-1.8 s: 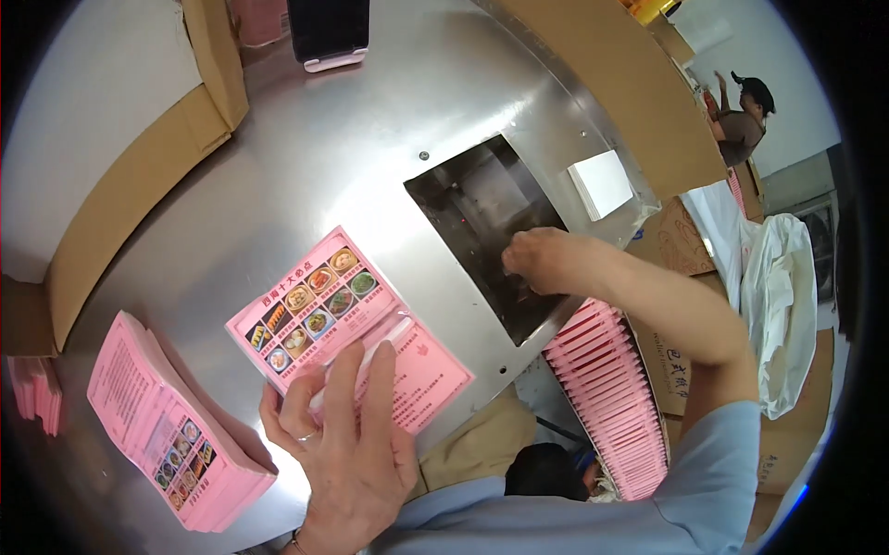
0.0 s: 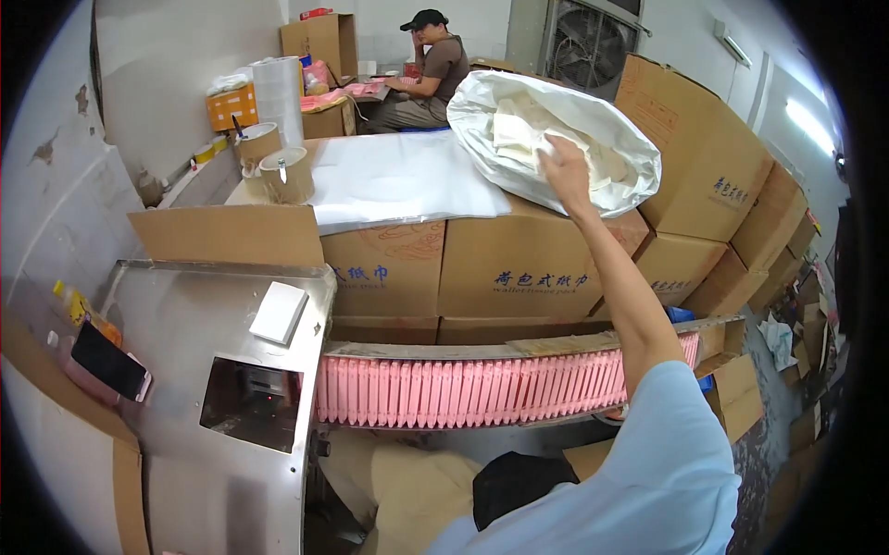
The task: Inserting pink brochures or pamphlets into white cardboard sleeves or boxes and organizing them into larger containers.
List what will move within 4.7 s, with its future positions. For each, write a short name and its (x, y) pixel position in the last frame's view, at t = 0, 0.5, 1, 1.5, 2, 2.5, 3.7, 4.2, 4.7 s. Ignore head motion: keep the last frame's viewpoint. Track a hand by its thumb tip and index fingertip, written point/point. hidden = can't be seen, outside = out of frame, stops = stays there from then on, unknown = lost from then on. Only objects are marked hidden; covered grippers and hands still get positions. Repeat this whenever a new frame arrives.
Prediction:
pink printed sleeve: hidden hidden hidden outside (263, 491) (259, 473) (238, 535) stops
loose white tissue: (546, 144) (525, 141) hidden hidden hidden hidden hidden hidden hidden
folded white tissues: (278, 311) (278, 311) (278, 311) (279, 298) (272, 297) (277, 502) hidden hidden hidden
right hand: (546, 149)/(552, 133) (519, 166)/(520, 157) (493, 158)/(485, 151) (280, 328)/(290, 320) (286, 315)/(269, 298) (314, 503)/(277, 505) unknown

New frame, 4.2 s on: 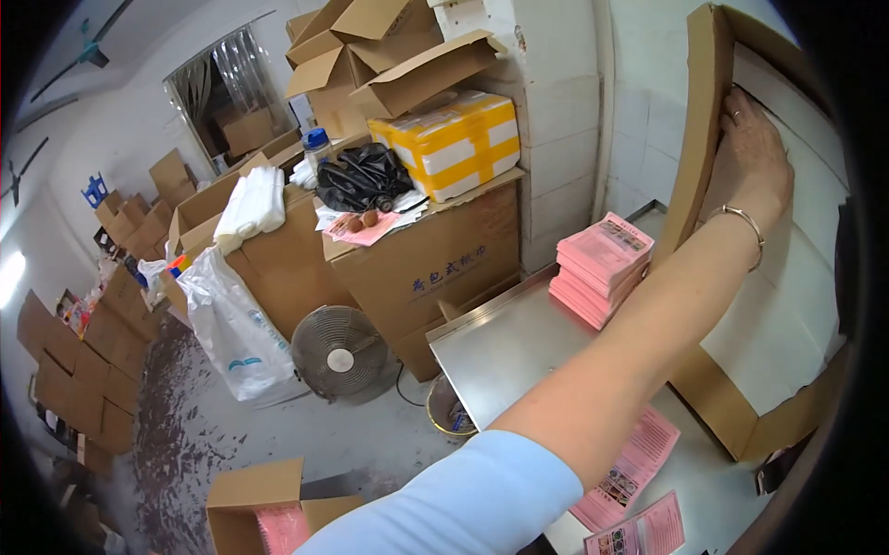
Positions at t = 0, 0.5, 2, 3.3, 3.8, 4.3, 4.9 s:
long stack of white tissues: (799, 173) (817, 202) hidden (747, 495) (746, 510) (744, 495) (754, 511)
left hand: (769, 153)/(735, 88) (782, 179)/(747, 98) (698, 537)/(734, 498) unknown

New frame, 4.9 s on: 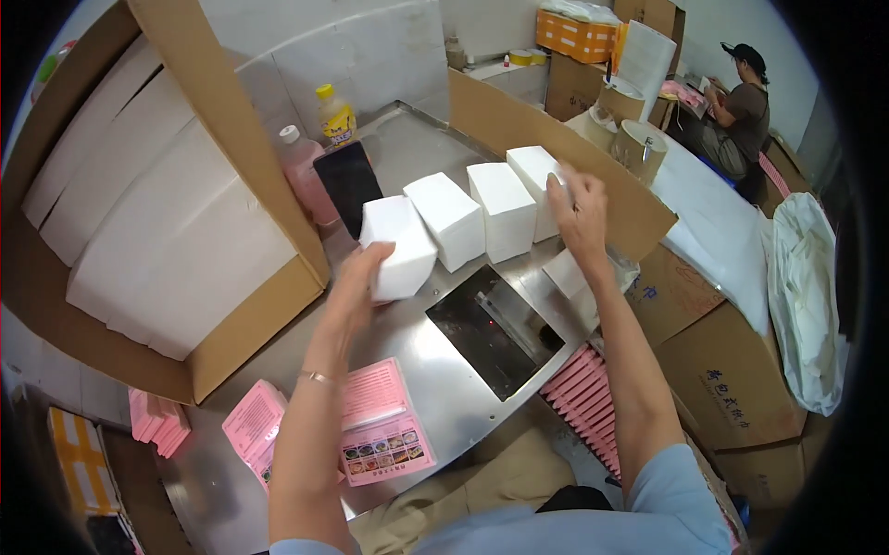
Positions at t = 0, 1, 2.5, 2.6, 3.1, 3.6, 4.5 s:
pink printed sleeve: (379, 422) (379, 422) (428, 399) (416, 402) (420, 358) (499, 328) hidden
pink printed sleeve: (256, 427) (256, 427) (256, 427) (256, 427) (256, 427) (270, 446) (420, 371)
folded white tissues: (564, 272) (566, 306) hidden hidden hidden hidden hidden
long stack of white tissues: (397, 247) (463, 153) stops
short stack of white tissues: (536, 185) (545, 232) stops
left hand: (385, 249)/(393, 255) (462, 238)/(455, 229) (462, 426)/(422, 387) (455, 421)/(411, 390) (452, 427)/(438, 375) (272, 469)/(264, 455) (456, 423)/(412, 375)
right hand: (548, 186)/(560, 167) (547, 339)/(552, 314) (546, 219)/(542, 208) (554, 224)/(548, 203) (441, 385)/(429, 368) (529, 259)/(534, 238) (433, 399)/(431, 389)

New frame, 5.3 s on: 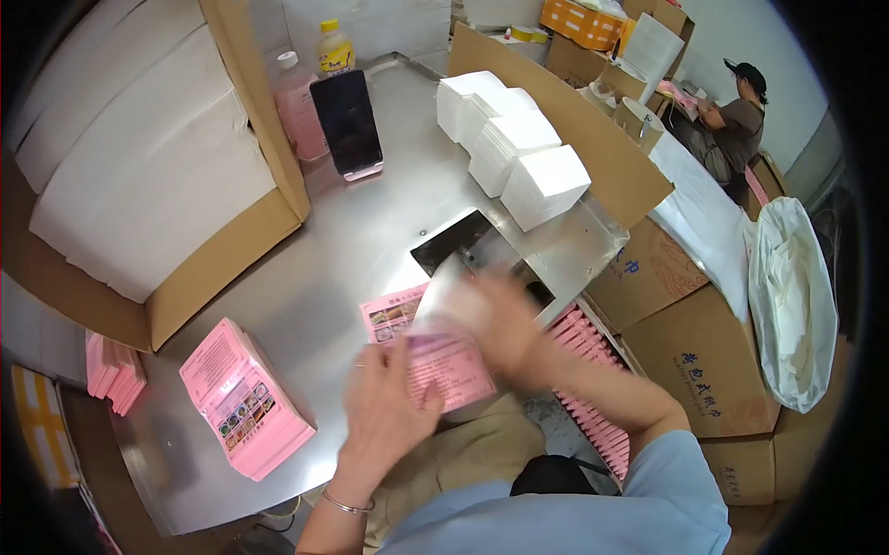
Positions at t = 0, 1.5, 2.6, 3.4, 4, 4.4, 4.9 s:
pink printed sleeve: (236, 395) (442, 350) (443, 351) (419, 293) (511, 280) (511, 280) hidden
pink printed sleeve: hidden (238, 398) (238, 398) (238, 398) (234, 398) (386, 355) (426, 353)
left hand: (434, 387)/(411, 339) (435, 383)/(428, 353) (446, 386)/(421, 343) (442, 369)/(441, 345) (219, 416)/(202, 393) (367, 383)/(359, 348) (424, 373)/(418, 365)
right hand: (479, 321)/(459, 298) (506, 251)/(500, 224) (522, 252)/(508, 221) (429, 316)/(421, 301) (522, 209)/(526, 203) (539, 193)/(541, 182) (552, 192)/(549, 177)

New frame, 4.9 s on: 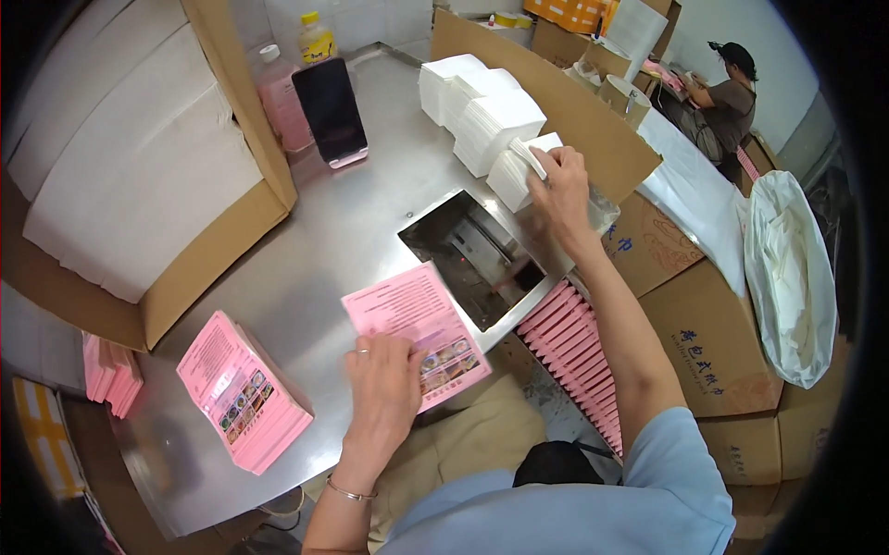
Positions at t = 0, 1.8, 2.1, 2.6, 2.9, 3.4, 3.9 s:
pink printed sleeve: (417, 337) (453, 270) (497, 255) hidden hidden hidden hidden
pink printed sleeve: (236, 390) (236, 390) (236, 387) (431, 341) (391, 301) (401, 320) (425, 325)
folded white tissues: hidden hidden (537, 160) (446, 252) hidden hidden hidden
folded white tissues: hidden hidden hidden hidden hidden (512, 175) (420, 375)
left hand: (416, 358)/(409, 350) (351, 395)/(344, 362) (219, 417)/(210, 403) (442, 380)/(427, 336) (418, 374)/(390, 323) (394, 365)/(359, 321) (410, 389)/(373, 312)
right hand: (537, 172)/(533, 157) (470, 275)/(471, 271) (513, 191)/(520, 175) (471, 287)/(454, 260) (370, 341)/(371, 328) (494, 193)/(500, 194) (438, 413)/(410, 405)

